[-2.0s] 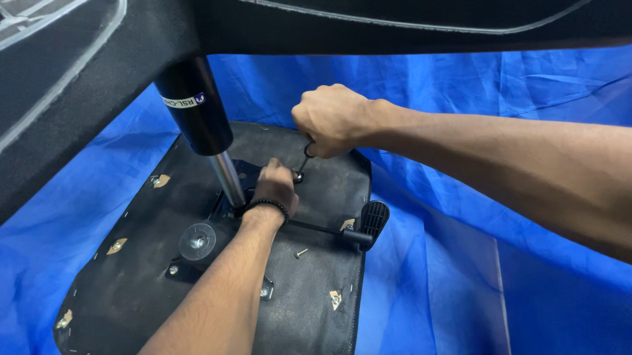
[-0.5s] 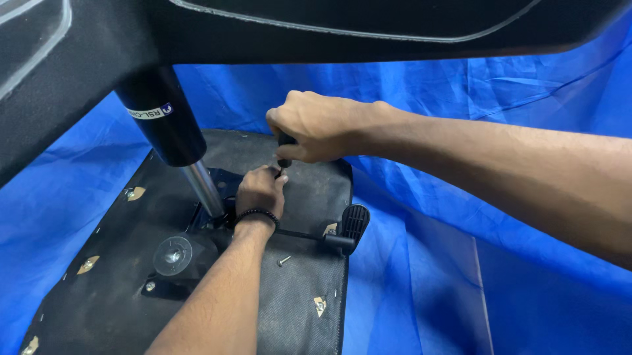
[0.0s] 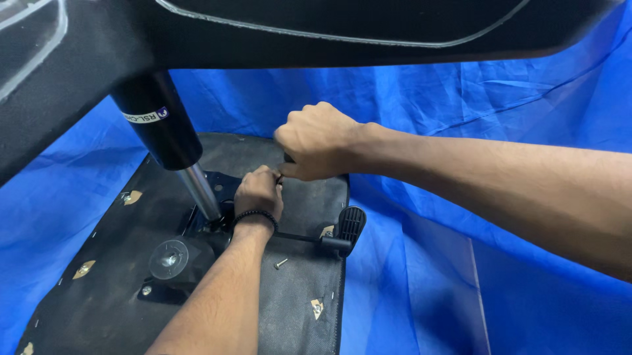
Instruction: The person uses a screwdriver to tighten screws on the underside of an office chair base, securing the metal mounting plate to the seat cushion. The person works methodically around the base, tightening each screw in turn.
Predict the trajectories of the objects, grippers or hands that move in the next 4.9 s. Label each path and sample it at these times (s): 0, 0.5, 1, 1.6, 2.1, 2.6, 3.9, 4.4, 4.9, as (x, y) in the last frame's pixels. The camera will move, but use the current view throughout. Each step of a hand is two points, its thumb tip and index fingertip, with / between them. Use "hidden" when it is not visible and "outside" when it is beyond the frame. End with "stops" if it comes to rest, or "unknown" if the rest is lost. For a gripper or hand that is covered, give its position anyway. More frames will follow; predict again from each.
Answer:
right hand: (286, 173)/(309, 153) (285, 171)/(312, 153) (301, 168)/(294, 154) (302, 161)/(290, 150) (301, 169)/(309, 139) (293, 174)/(316, 145) (303, 168)/(309, 134) (300, 170)/(315, 137) (281, 162)/(316, 145)

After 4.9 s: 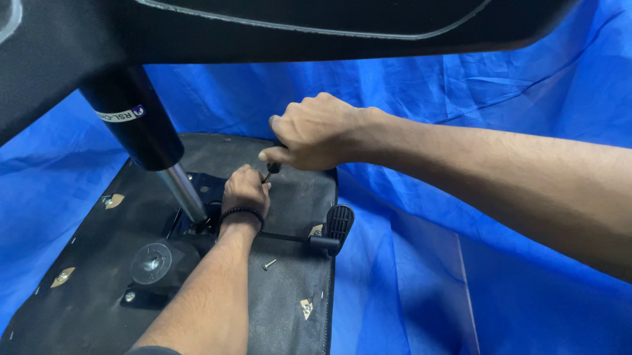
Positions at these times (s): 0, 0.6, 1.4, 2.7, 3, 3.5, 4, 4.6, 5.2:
black-handled screwdriver: (275, 164) (277, 163) (282, 164) (272, 151) (275, 156) (273, 153) (282, 157) (277, 150) (285, 157)
right hand: (269, 161)/(304, 143) (267, 158)/(294, 137) (298, 166)/(286, 138) (285, 150)/(274, 131) (273, 151)/(296, 134) (273, 154)/(288, 133) (300, 167)/(287, 149) (275, 158)/(285, 135) (281, 168)/(277, 133)

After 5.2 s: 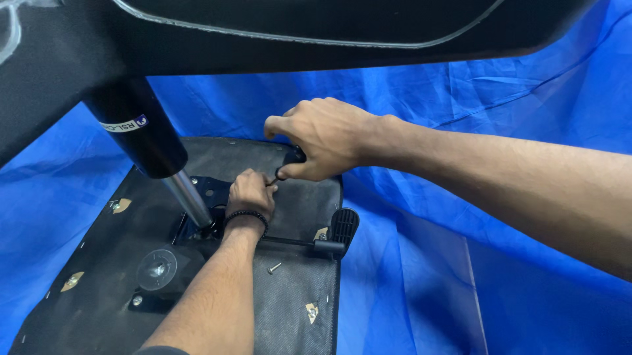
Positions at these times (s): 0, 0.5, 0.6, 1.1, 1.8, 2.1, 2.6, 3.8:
right hand: (284, 174)/(280, 138) (288, 172)/(280, 154) (280, 173)/(287, 150) (288, 177)/(276, 147) (288, 171)/(279, 147) (289, 174)/(269, 151) (276, 169)/(277, 133) (283, 165)/(301, 138)

